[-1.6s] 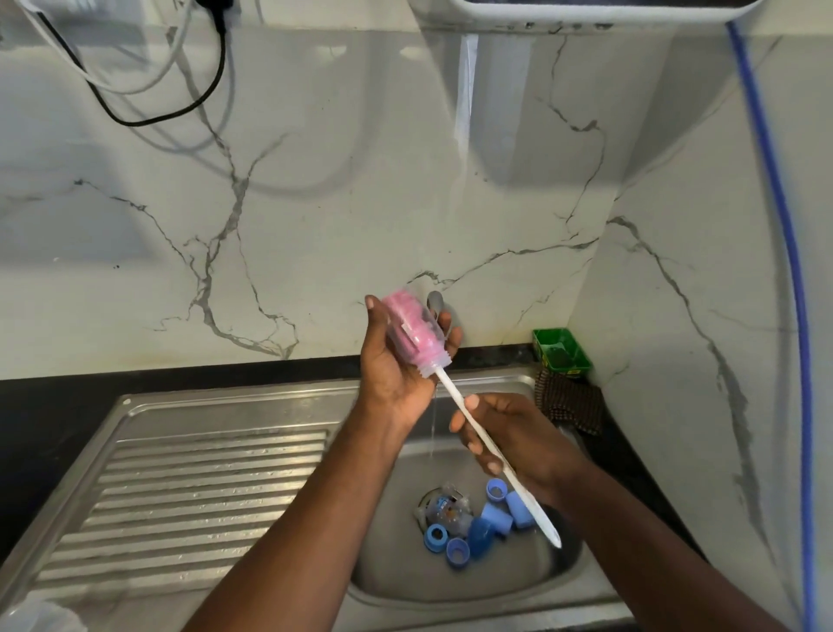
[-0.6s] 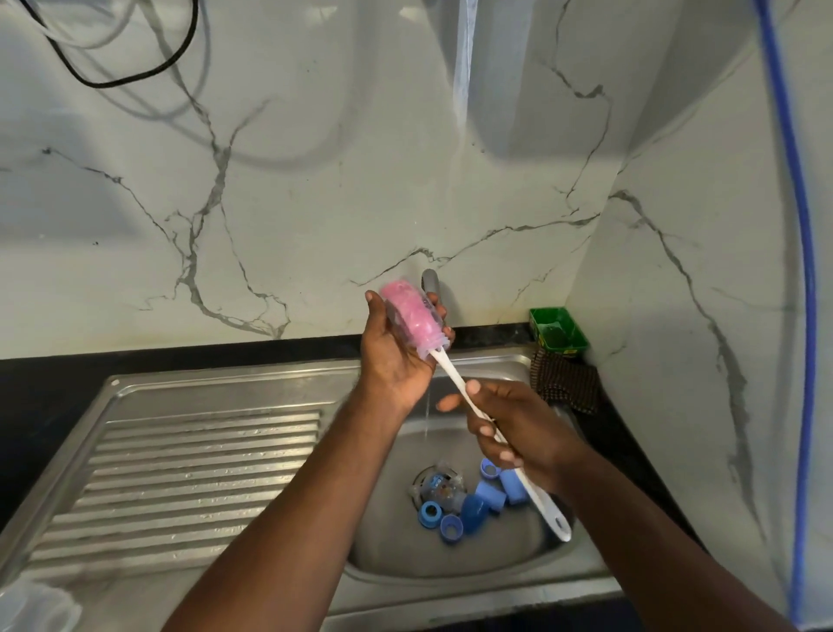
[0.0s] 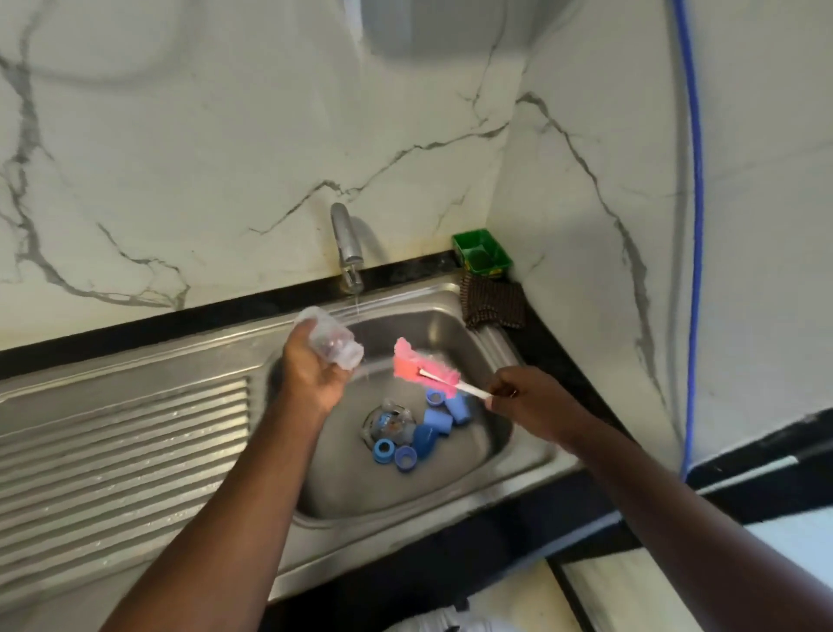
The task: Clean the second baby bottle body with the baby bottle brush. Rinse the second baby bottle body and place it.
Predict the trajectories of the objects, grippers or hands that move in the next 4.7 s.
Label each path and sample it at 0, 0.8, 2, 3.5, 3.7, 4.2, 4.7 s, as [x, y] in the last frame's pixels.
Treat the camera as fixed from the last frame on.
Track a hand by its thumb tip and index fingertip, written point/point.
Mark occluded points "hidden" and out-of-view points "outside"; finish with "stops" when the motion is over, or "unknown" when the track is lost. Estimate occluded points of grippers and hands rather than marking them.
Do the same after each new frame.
bottle brush with pink sponge head and white handle: [445, 381] [565, 370] [543, 358] stops
clear baby bottle body: [331, 339] [459, 407] [357, 314] [370, 315] [360, 333] [354, 335] [361, 327]
left hand: [318, 314]/[329, 321] [456, 383]/[472, 410] [346, 314]/[342, 314] [363, 310]/[369, 315] [363, 336]/[350, 336] [354, 343]/[343, 325] [358, 337]/[348, 314]
right hand: [489, 402]/[498, 408] [588, 407]/[588, 390] [369, 291]/[360, 299] [357, 301]/[362, 306] [351, 327]/[360, 319] [356, 340]/[355, 316] [364, 321]/[365, 316]

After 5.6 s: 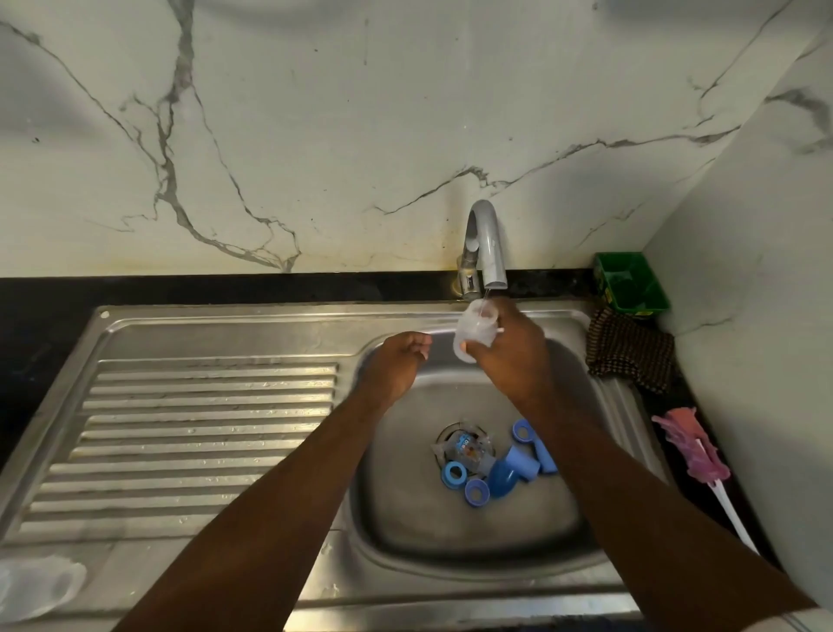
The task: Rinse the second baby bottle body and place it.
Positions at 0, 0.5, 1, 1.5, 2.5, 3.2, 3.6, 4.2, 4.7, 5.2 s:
clear baby bottle body: [475, 330] [475, 331] [474, 334] [479, 363] [474, 368] [468, 365] [464, 407] [461, 389] [419, 402] [216, 515]
left hand: [428, 350]/[430, 342] [434, 344]/[437, 338] [437, 337]/[438, 331] [454, 333]/[460, 342] [468, 338]/[464, 339] [412, 368]/[418, 357] [458, 415]/[452, 387] [456, 369]/[447, 379] [404, 379]/[406, 392] [178, 558]/[192, 547]
right hand: [464, 342]/[480, 308] [461, 339]/[480, 306] [463, 346]/[476, 315] [449, 347]/[465, 342] [467, 368]/[470, 346] [459, 373]/[466, 340] [464, 386]/[459, 404] [477, 352]/[463, 414] [411, 405]/[424, 407] [223, 566]/[220, 501]

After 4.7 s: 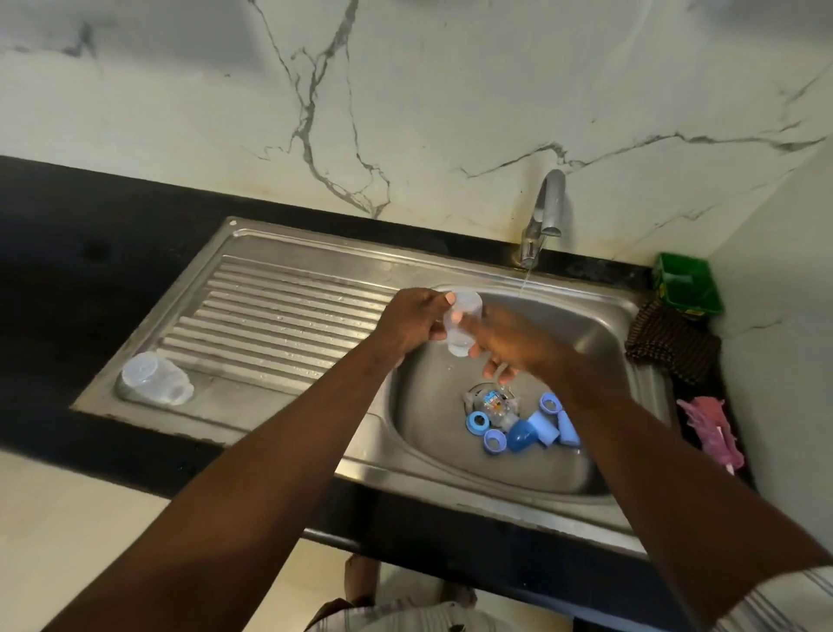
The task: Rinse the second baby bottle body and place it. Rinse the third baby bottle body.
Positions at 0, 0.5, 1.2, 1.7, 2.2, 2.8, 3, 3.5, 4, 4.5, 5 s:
clear baby bottle body: [462, 321] [292, 363] [198, 392] [196, 399] stops
clear baby bottle body with blue cartoon print: [496, 404] [496, 404] [496, 404] [496, 404] [496, 404] [489, 396] [484, 396] [499, 391] [505, 316] [522, 292] [518, 300]
left hand: [455, 293]/[454, 309] [264, 378]/[273, 377] [185, 413]/[171, 405] [267, 412]/[270, 419] [441, 388]/[446, 392] [457, 384]/[463, 388] [460, 378]/[463, 383] [464, 374]/[467, 377] [492, 307]/[495, 310] [530, 278]/[523, 272] [512, 306]/[517, 280]
right hand: [457, 310]/[466, 325] [293, 394]/[298, 352] [195, 417]/[194, 377] [289, 386]/[281, 358] [499, 392]/[492, 396] [494, 402]/[505, 397] [491, 408]/[500, 395] [495, 399]/[512, 394] [497, 326]/[517, 319] [510, 309]/[521, 293] [533, 283]/[522, 292]

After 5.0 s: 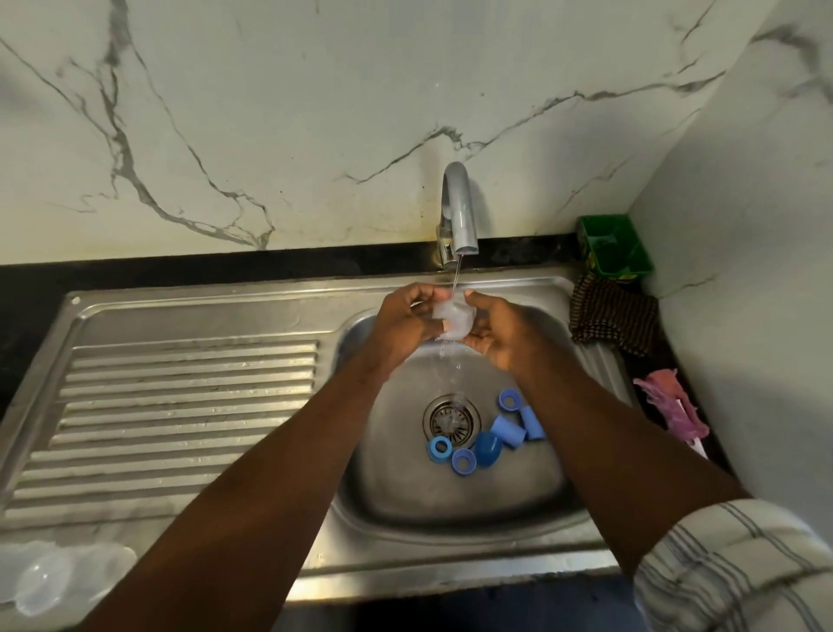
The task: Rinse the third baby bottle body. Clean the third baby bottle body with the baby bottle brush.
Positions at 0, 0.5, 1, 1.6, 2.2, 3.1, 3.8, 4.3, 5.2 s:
clear baby bottle body with blue cartoon print: [453, 317] [435, 318] [455, 298] [442, 310] [449, 307] [448, 323] [443, 321] [441, 346] [532, 419]
left hand: [447, 329]/[446, 299] [437, 325]/[431, 309] [463, 296]/[447, 290] [432, 300]/[433, 299] [405, 320]/[406, 320] [408, 315]/[417, 315] [472, 325]/[446, 313] [453, 326]/[435, 322] [536, 419]/[547, 417]
right hand: [464, 295]/[455, 305] [435, 326]/[432, 296] [465, 279]/[451, 282] [430, 309]/[447, 288] [440, 322]/[457, 285] [441, 331]/[451, 294] [455, 312]/[441, 320] [447, 325]/[447, 331] [720, 482]/[723, 477]

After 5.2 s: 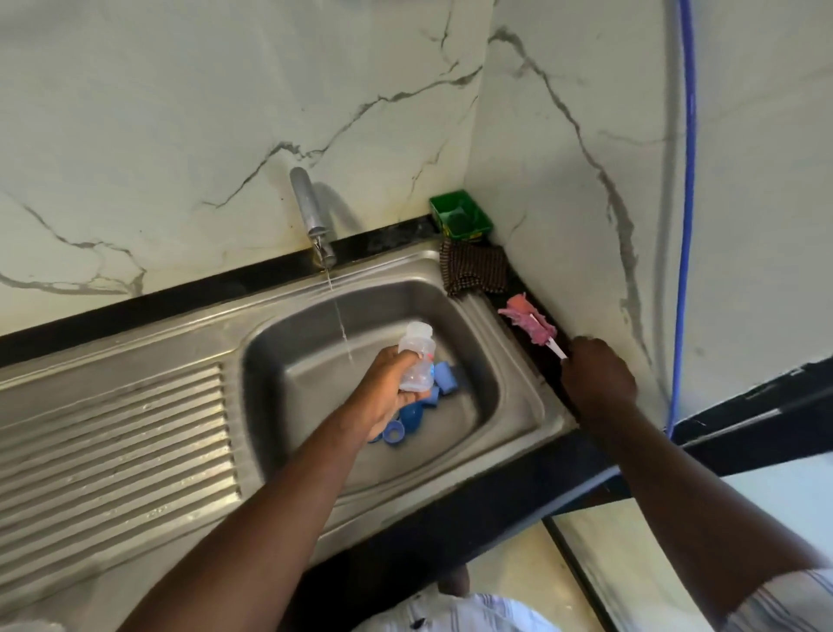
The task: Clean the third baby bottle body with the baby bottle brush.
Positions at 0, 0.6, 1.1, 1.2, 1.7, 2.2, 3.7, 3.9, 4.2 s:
bottle brush with pink sponge head and white handle: [541, 334] [431, 325] [271, 353] [246, 385] [226, 398] [244, 383] [259, 370] [237, 394] [236, 383]
clear baby bottle body with blue cartoon print: [416, 357] [329, 354] [241, 370] [226, 370] [195, 379] [199, 381] [238, 371] [230, 376] [224, 375]
left hand: [420, 356]/[428, 352] [321, 358]/[336, 346] [211, 356]/[242, 343] [195, 358]/[233, 358] [113, 363]/[230, 348] [103, 369]/[214, 340] [209, 371]/[245, 362] [207, 368]/[248, 359] [195, 360]/[243, 351]
right hand: [569, 361]/[572, 358] [466, 362]/[468, 358] [323, 377]/[320, 379] [304, 393]/[302, 392] [288, 409]/[290, 406] [300, 405]/[300, 404] [310, 401]/[309, 397] [296, 412]/[298, 402] [290, 405]/[294, 398]

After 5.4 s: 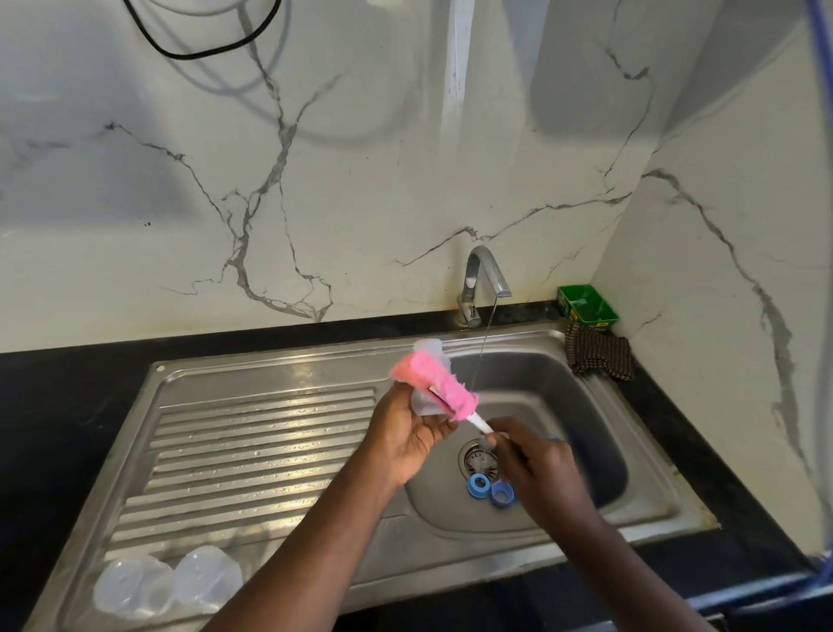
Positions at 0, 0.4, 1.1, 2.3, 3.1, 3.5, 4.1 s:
bottle brush with pink sponge head and white handle: [462, 407] [482, 389] [490, 393] [515, 392] [536, 394] [536, 388] [550, 385]
clear baby bottle body with blue cartoon print: [429, 382] [433, 385] [443, 391] [435, 396] [467, 379] [475, 378] [479, 372]
left hand: [425, 373]/[446, 378] [419, 365]/[446, 377] [432, 372]/[456, 380] [451, 389]/[448, 383] [483, 394]/[457, 361] [476, 404]/[465, 361] [499, 363]/[479, 362]
right hand: [493, 439]/[487, 433] [508, 431]/[501, 428] [515, 434]/[508, 432] [535, 421]/[523, 407] [568, 413]/[548, 391] [563, 410]/[545, 385] [584, 404]/[561, 381]

